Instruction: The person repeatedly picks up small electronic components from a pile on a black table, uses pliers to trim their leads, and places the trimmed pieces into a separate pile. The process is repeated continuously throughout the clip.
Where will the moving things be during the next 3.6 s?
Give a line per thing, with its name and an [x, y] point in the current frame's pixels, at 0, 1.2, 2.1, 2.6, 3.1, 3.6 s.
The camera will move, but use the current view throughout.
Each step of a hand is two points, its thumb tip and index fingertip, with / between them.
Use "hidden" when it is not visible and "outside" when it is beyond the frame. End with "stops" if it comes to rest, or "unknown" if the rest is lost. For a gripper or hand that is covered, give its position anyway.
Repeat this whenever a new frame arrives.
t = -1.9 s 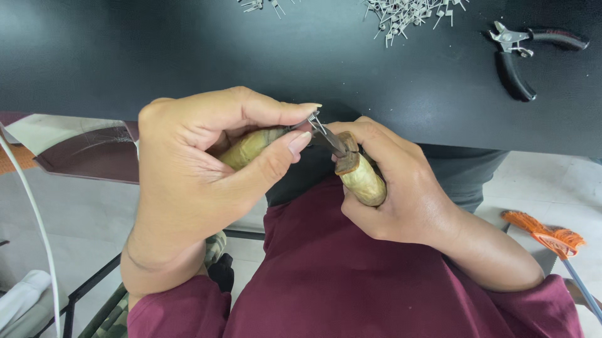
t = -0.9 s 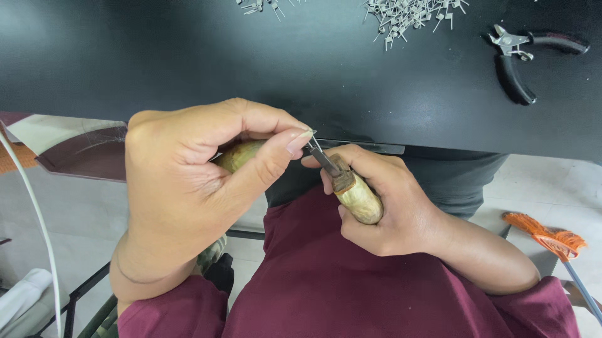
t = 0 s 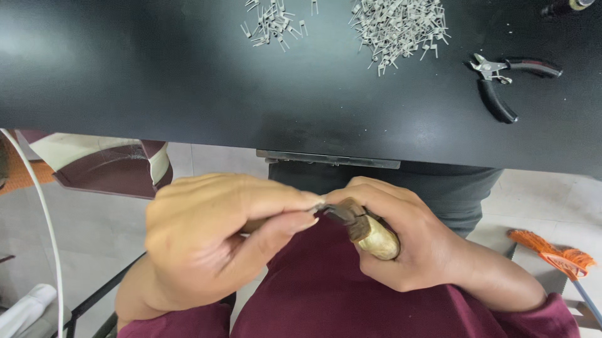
flat-nose pliers with yellowish padded handles: [363, 227] [344, 216] [368, 211] [477, 174] [552, 169] outside
small metal pick tool with yellowish wrapped handle: hidden [258, 197] [259, 184] hidden hidden hidden
small gray two-lead electronic component: [321, 206] [315, 177] [312, 175] [318, 141] [322, 117] [317, 114]
left hand: [308, 215]/[309, 200] [307, 180]/[300, 188] [310, 168]/[302, 181] [332, 151]/[326, 147] [311, 111]/[317, 116] [301, 111]/[313, 107]
right hand: [364, 241]/[324, 208] [350, 234]/[320, 184] [369, 234]/[346, 179] [431, 184]/[455, 148] unknown

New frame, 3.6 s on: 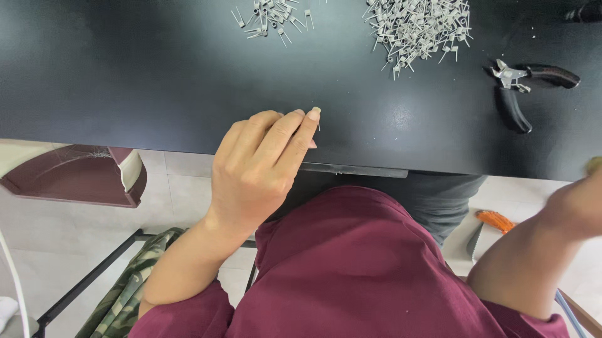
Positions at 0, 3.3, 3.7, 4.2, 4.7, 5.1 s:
flat-nose pliers with yellowish padded handles: [594, 166] hidden [410, 203] [407, 235] [360, 199] [355, 204]
small metal pick tool with yellowish wrapped handle: hidden [203, 102] [298, 225] [282, 231] [276, 200] [278, 214]
small gray two-lead electronic component: hidden hidden [348, 199] [335, 207] [311, 174] [326, 189]
left hand: [299, 116]/[314, 114] [206, 102]/[239, 99] [332, 218]/[337, 183] [330, 220]/[331, 199] [314, 192]/[312, 174] [318, 207]/[323, 185]

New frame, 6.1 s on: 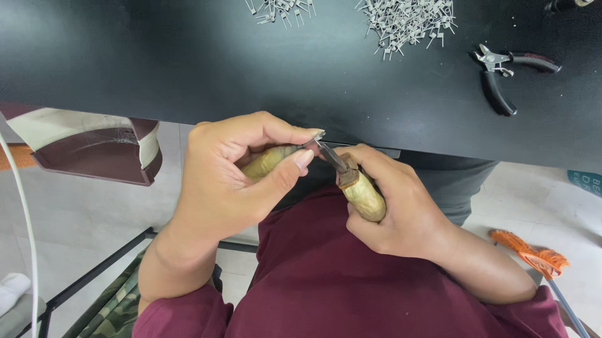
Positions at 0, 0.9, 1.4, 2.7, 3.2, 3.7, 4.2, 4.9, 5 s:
flat-nose pliers with yellowish padded handles: [350, 178] [346, 182] [349, 186] [370, 238] [375, 257] [381, 220] [358, 172] [351, 173] [351, 174]
small metal pick tool with yellowish wrapped handle: [270, 161] [261, 162] [266, 172] hidden [291, 241] [273, 191] [278, 149] [270, 152] [270, 151]
small gray two-lead electronic component: [318, 139] [313, 150] [314, 161] [306, 255] [314, 285] [319, 201] [324, 128] [324, 134] [325, 135]
left hand: [309, 153]/[315, 143] [298, 155]/[313, 144] [301, 167]/[314, 155] [308, 253]/[302, 239] [315, 285]/[315, 267] [318, 207]/[319, 200] [319, 139]/[320, 127] [316, 146]/[322, 132] [317, 145]/[322, 131]
right hand: [358, 204]/[327, 162] [356, 205]/[322, 168] [357, 204]/[326, 172] [368, 200]/[357, 192] [375, 226]/[355, 210] [400, 203]/[365, 182] [363, 191]/[341, 156] [358, 192]/[331, 153] [358, 192]/[332, 154]

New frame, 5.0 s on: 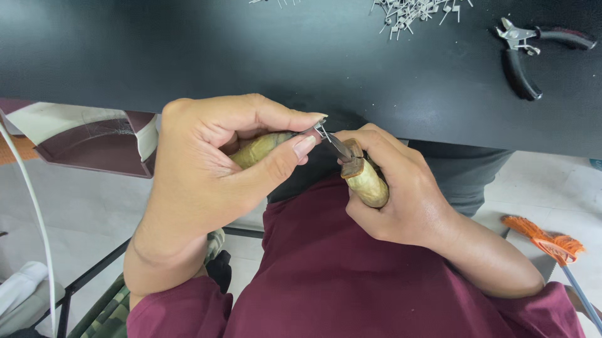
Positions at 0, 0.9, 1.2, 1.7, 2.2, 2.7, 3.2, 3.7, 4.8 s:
flat-nose pliers with yellowish padded handles: [354, 167] [350, 181] [352, 190] [370, 216] [366, 212] [353, 212] [588, 139] hidden outside
small metal pick tool with yellowish wrapped handle: [262, 148] [251, 153] [259, 175] [260, 186] [262, 197] [269, 194] [265, 181] [304, 157] hidden
small gray two-lead electronic component: [321, 129] [316, 139] [317, 149] [332, 209] [330, 181] [337, 176] [337, 169] [356, 162] [329, 87]
left hand: [312, 140]/[318, 124] [304, 134]/[305, 139] [301, 147]/[304, 146] [321, 217]/[323, 201] [316, 182]/[318, 189] [323, 177]/[319, 188] [321, 166]/[326, 181] [356, 155]/[340, 175] [317, 84]/[322, 80]
right hand: [361, 185]/[332, 146] [355, 207]/[325, 176] [355, 211]/[320, 173] [371, 225]/[333, 189] [360, 221]/[339, 184] [342, 224]/[333, 187] [548, 142]/outside [517, 85]/[598, 23] [364, 92]/[358, 93]

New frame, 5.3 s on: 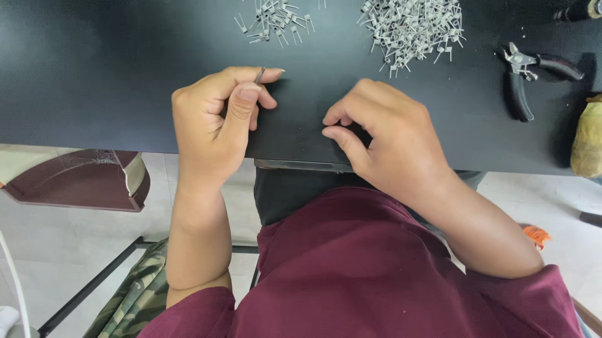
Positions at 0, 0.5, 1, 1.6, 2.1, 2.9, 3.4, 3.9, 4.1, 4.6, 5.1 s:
flat-nose pliers with yellowish padded handles: [592, 115] [592, 115] [592, 115] [592, 115] outside [379, 217] [373, 213] [372, 214] [365, 215] [368, 222] [361, 222]
small metal pick tool with yellowish wrapped handle: [254, 86] [225, 79] [268, 134] [324, 206] [296, 182] [298, 211] [295, 207] [293, 207] [284, 200] [277, 234] [275, 221]
small gray two-lead electronic component: hidden hidden hidden [370, 179] [343, 155] [349, 189] [342, 180] [343, 181] [334, 181] [337, 193] [324, 202]
left hand: [248, 79]/[270, 100] [221, 81]/[260, 77] [235, 98]/[250, 125] [363, 204]/[369, 177] [338, 162]/[339, 148] [343, 206]/[347, 189] [334, 195]/[340, 183] [333, 195]/[341, 184] [326, 195]/[336, 181] [316, 193]/[336, 187] [314, 216]/[324, 198]

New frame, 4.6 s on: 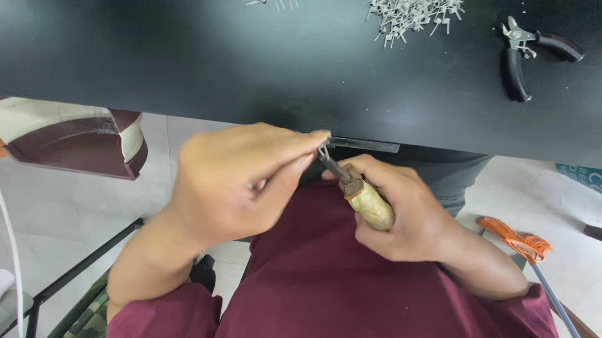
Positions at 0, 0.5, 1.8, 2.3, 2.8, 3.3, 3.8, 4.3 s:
flat-nose pliers with yellowish padded handles: [356, 188] [349, 188] [375, 245] [371, 235] [379, 251] [389, 273] [378, 271] [364, 171]
small metal pick tool with yellowish wrapped handle: [260, 184] [260, 174] hidden hidden hidden [302, 258] [287, 248] [282, 136]
small gray two-lead electronic component: [324, 147] [311, 160] [315, 258] [307, 255] [315, 273] [328, 306] [321, 300] [330, 106]
left hand: [303, 147]/[323, 141] [300, 172]/[312, 156] [302, 256]/[297, 250] [304, 250]/[296, 246] [314, 271]/[318, 252] [329, 307]/[331, 287] [323, 301]/[321, 288] [320, 125]/[323, 109]
right hand: [363, 214]/[331, 179] [360, 206]/[332, 183] [361, 244]/[349, 203] [373, 207]/[370, 192] [383, 227]/[373, 205] [390, 249]/[368, 226] [369, 260]/[362, 226] [363, 192]/[351, 156]

